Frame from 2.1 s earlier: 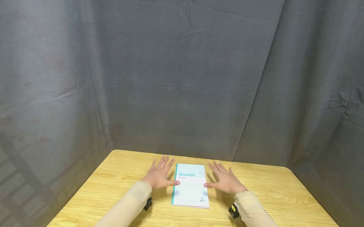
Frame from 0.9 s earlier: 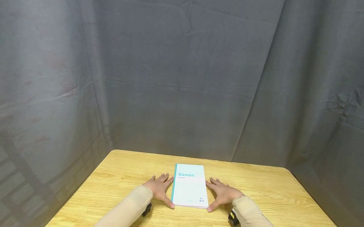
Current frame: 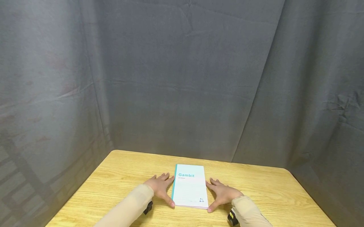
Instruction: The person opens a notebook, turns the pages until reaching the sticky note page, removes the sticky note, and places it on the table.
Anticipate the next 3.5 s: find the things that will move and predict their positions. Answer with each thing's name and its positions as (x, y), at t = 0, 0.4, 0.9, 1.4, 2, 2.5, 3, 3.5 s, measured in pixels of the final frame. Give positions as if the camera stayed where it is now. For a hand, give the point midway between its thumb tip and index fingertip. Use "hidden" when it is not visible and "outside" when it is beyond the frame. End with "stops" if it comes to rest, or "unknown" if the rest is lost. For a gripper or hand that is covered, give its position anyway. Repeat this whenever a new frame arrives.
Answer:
left hand: (176, 193) (192, 184) (207, 206) (208, 209) (208, 209) (208, 208) (207, 196) (198, 190)

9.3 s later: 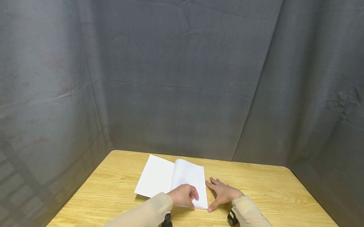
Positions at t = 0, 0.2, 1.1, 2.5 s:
left hand: (197, 208) (197, 208) (194, 206) (186, 184)

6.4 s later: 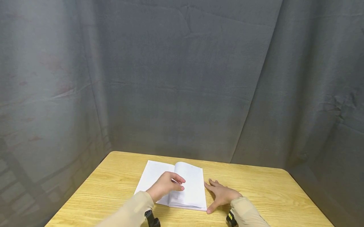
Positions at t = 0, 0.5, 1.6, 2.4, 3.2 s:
left hand: (186, 189) (199, 201) (199, 206) (198, 207) (190, 185)

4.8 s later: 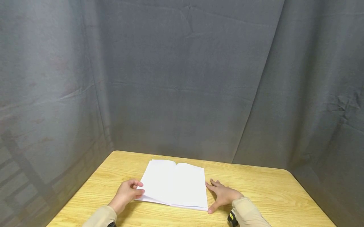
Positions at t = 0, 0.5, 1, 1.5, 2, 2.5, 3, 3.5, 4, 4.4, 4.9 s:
left hand: (143, 192) (142, 198) (141, 200) (142, 201) (142, 201) (158, 185) (189, 190) (203, 204) (203, 209) stops

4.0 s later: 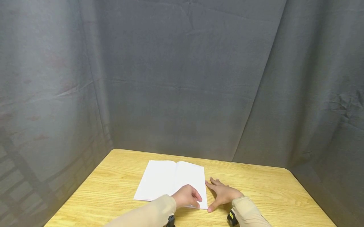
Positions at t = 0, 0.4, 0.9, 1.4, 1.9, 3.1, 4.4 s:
left hand: (202, 208) (202, 209) (202, 208) (200, 206) (201, 203) (194, 190) (147, 187)

